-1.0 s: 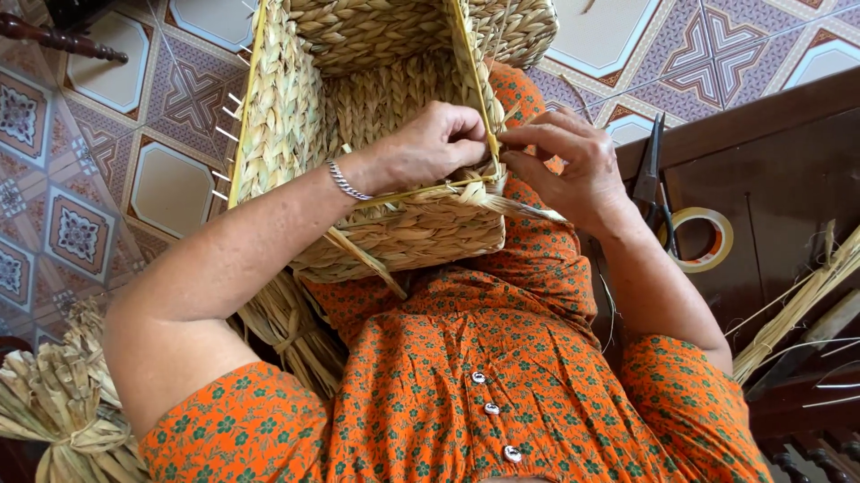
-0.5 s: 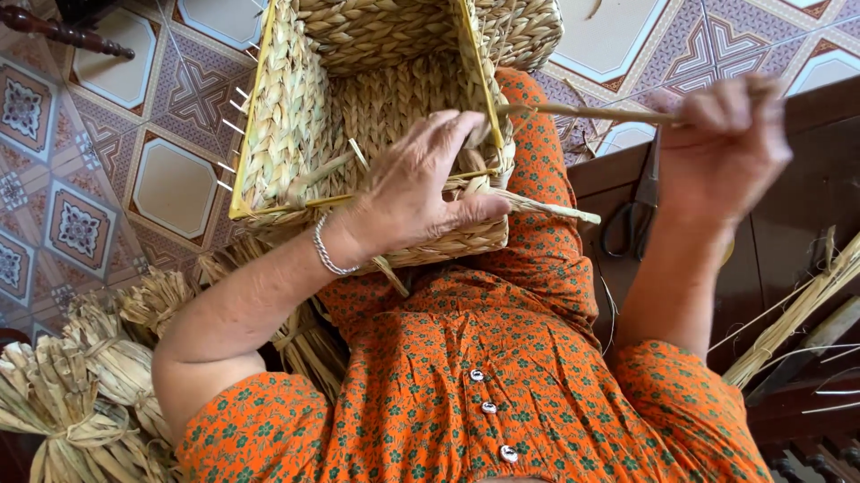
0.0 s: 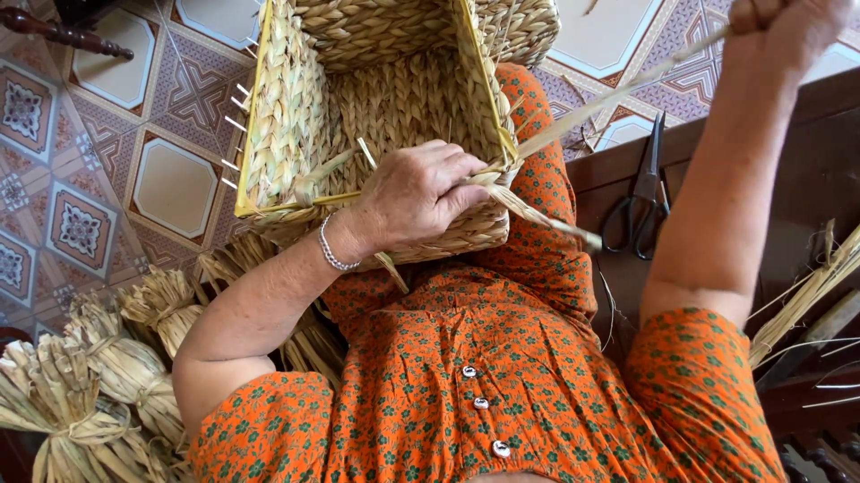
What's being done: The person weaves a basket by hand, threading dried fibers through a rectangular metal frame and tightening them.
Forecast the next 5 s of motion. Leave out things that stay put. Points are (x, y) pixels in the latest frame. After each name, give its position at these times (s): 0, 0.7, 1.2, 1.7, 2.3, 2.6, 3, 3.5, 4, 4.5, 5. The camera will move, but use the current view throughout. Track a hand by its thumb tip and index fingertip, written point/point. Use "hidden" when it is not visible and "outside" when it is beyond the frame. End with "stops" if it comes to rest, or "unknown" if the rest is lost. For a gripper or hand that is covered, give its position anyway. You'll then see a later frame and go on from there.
rectangular woven basket with yellow frame rim: (376, 123) (361, 121) (361, 131) (323, 135) (286, 125) (350, 80) (438, 79) (420, 85) (404, 80) (425, 68) (438, 58)
dried fiber weaving strand: (618, 93) (582, 88) (564, 134) (427, 91) (286, 78) (329, 55) (423, 112) (379, 125) (348, 90) (377, 98) (408, 127)
dried fiber weaving strand: (537, 216) (537, 225) (520, 157) (486, 130) (321, 183) (345, 206) (394, 198) (397, 209) (408, 196) (402, 202) (417, 206)
left hand: (488, 198)/(479, 172) (480, 160)/(473, 163) (491, 161)/(462, 167) (343, 106)/(323, 122) (59, 151)/(74, 166) (134, 140)/(138, 143) (275, 112)/(266, 114) (295, 125)/(300, 116) (331, 122)/(319, 114) (317, 101)/(310, 114) (338, 90)/(333, 90)
right hand: outside/(805, 6) (612, 142)/(610, 117) (517, 133)/(526, 130) (514, 59)/(509, 68) (439, 9)/(436, 9) outside (600, 28)/outside (401, 129)/(385, 102) (316, 101)/(319, 98) (362, 98)/(376, 93) (353, 174)/(366, 163)

